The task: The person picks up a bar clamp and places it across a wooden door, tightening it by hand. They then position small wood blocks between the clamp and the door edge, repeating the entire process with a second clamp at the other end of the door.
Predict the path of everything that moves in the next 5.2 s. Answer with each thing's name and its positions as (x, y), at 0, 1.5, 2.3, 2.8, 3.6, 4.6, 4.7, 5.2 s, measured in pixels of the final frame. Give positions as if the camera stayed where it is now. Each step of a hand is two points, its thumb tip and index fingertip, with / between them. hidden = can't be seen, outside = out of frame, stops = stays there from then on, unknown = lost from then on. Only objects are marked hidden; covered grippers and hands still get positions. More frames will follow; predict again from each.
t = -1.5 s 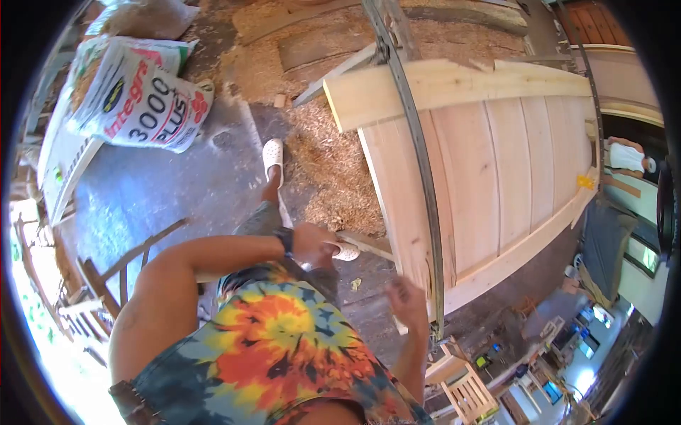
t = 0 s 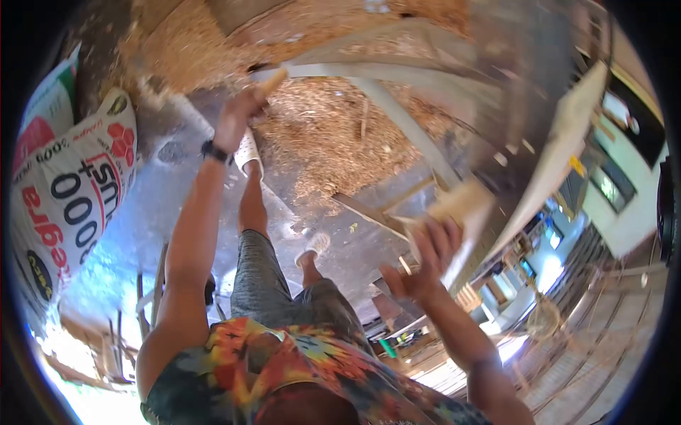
long steel bar clamp: (521, 138) (492, 239) (486, 241) (492, 267) (503, 259) stops
small square wood block: (272, 82) (483, 233) (476, 219) (484, 214) (501, 208) (512, 230) (517, 234) hidden
left hand: (258, 96)/(266, 96) (448, 200)/(439, 182) (465, 212)/(447, 185) (478, 207)/(454, 171) (470, 187)/(456, 163) (484, 213)/(485, 167) (497, 215)/(496, 170) (502, 209)/(497, 182)
right hand: (383, 265)/(417, 231) (502, 189)/(505, 170) (504, 190)/(502, 170) (493, 228)/(507, 211) (499, 231)/(507, 223) (497, 238)/(504, 229) stops

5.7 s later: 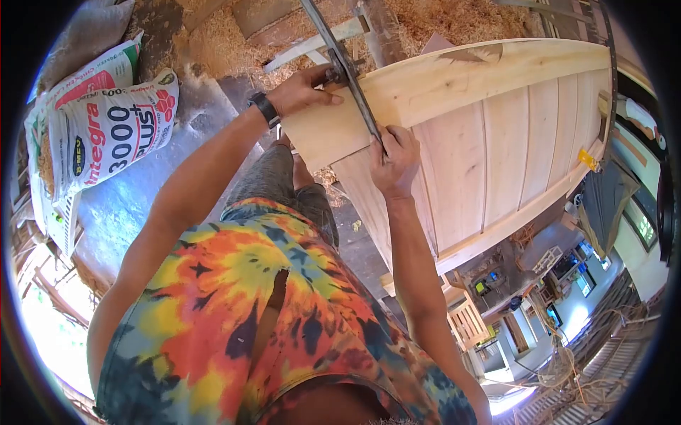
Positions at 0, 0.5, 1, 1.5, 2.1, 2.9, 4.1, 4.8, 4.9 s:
long steel bar clamp: (385, 157) (384, 164) (376, 156) (377, 162) (369, 162) (360, 183) (404, 263) (441, 285) (441, 282)
left hand: (340, 96)/(347, 72) (369, 80)/(355, 79) (367, 79)/(340, 72) (367, 79)/(344, 75) (355, 74)/(336, 68) (432, 278)/(448, 268) (415, 282)/(423, 278) (421, 272)/(429, 267) (422, 272)/(430, 267)
right hand: (376, 138)/(379, 124) (400, 199)/(407, 189) (417, 288)/(439, 278) (418, 285)/(423, 277) (416, 289)/(422, 280) (421, 286)/(426, 279) (365, 214)/(364, 211) (396, 169)/(401, 167) (390, 172)/(401, 172)

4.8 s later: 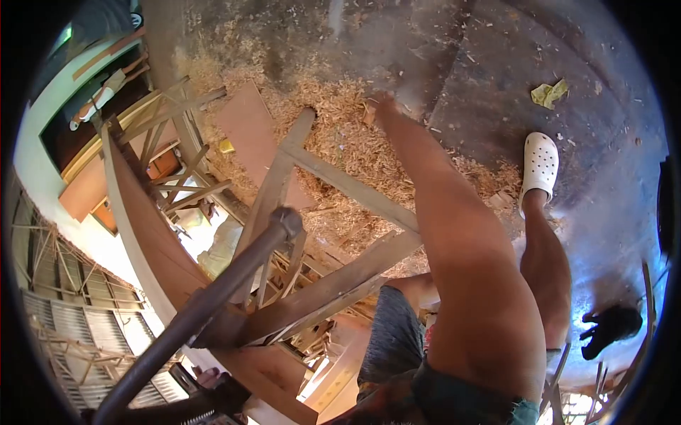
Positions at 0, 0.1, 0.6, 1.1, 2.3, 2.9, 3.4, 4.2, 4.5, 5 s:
long steel bar clamp: (213, 395) (215, 393) (218, 393) (250, 280) (276, 303) (276, 303) (278, 312) (280, 324) (281, 324) (285, 330)
small square wood block: hidden hidden hidden hidden (412, 266) (412, 266) (410, 273) (297, 354) stops
small oblong wood block: (370, 113) (370, 113) (391, 117) (372, 336) outside hidden hidden hidden hidden hidden
left hand: (236, 381)/(224, 364) (235, 381)/(222, 364) (242, 381)/(230, 365) (231, 394)/(210, 382) (408, 353)/(410, 349) (408, 289)/(410, 285) (408, 281)/(404, 278) (297, 365)/(295, 354) (296, 362)/(294, 352) (292, 361)/(292, 351)
right hand: (374, 119)/(368, 105) (388, 119)/(372, 97) (401, 131)/(399, 118) (391, 364)/(380, 334) outside (268, 383)/(259, 372) (270, 385)/(254, 384) (276, 368)/(271, 367) stops

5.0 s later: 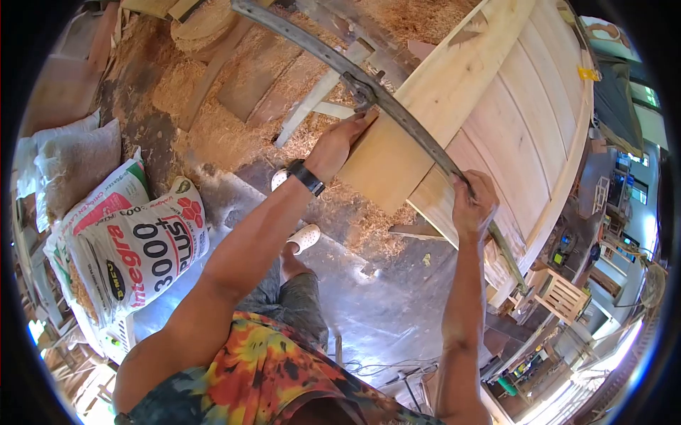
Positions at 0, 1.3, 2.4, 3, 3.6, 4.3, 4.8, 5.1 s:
long steel bar clamp: (442, 159) (430, 171) (436, 169) (440, 172) (429, 174) (437, 173) (432, 174) (431, 173)
left hand: (363, 121)/(373, 114) (365, 127)/(359, 113) (359, 124)/(366, 112) (360, 112)/(356, 101) (359, 112)/(358, 99) (362, 114)/(359, 102) (357, 115)/(349, 104) (361, 114)/(354, 104)
right hand: (459, 180)/(464, 175) (454, 189)/(451, 168) (461, 188)/(458, 172) stops

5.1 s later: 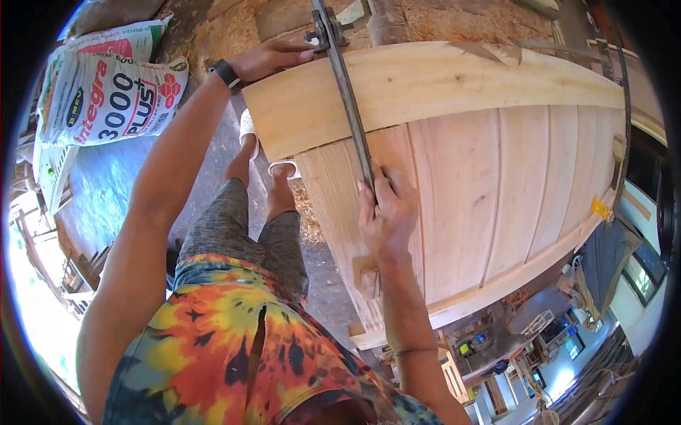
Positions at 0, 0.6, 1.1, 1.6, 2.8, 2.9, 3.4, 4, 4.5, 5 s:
long steel bar clamp: (367, 170) (368, 171) (373, 174) (377, 197) (377, 263) (376, 263) (379, 256) (393, 284) (389, 273) (391, 271)
left hand: (306, 52)/(317, 49) (310, 57)/(321, 54) (312, 60)/(324, 49) (383, 249)/(414, 247) (392, 282)/(400, 285) (391, 282)/(400, 285) (394, 281)/(402, 280) (401, 338)/(416, 339) (398, 337)/(405, 331) (404, 337)/(403, 330)
right hand: (365, 186)/(374, 162) (368, 185)/(376, 163) (368, 187)/(374, 168) (380, 235)/(389, 230) (396, 350)/(402, 344) (397, 351)/(403, 345) (404, 352)/(408, 342) (404, 350)/(408, 341) (404, 350)/(410, 345) (364, 331)/(379, 329)

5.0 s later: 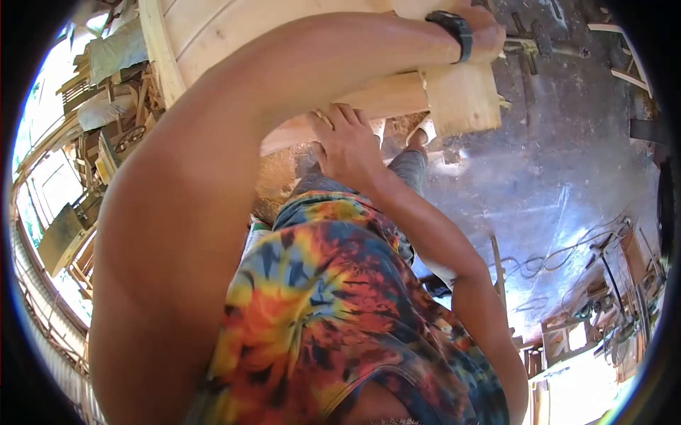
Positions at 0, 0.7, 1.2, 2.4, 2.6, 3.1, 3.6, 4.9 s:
long steel bar clamp: (329, 77) (308, 82) (300, 88) (177, 139) (177, 139) (177, 139) (177, 139) (200, 149)
small square wood block: hidden hidden (330, 158) (330, 158) (330, 158) (292, 165) (205, 174) (200, 164)
small oblong wood block: hidden (486, 122) (527, 106) (234, 156) (232, 158) (228, 163) (225, 167) hidden
left hand: (496, 41)/(489, 40) (497, 40)/(485, 44) (466, 40)/(466, 25) (319, 166)/(324, 167) (327, 155)/(335, 161) (289, 164)/(294, 166) (200, 183)/(208, 169) (197, 174)/(207, 163)
right hand: (319, 140)/(316, 118) (491, 148)/(505, 125) (534, 131)/(531, 103) (245, 161)/(231, 147) (250, 158)/(242, 142) (264, 149)/(247, 136) (241, 164)/(215, 156) (188, 159)/(185, 157)

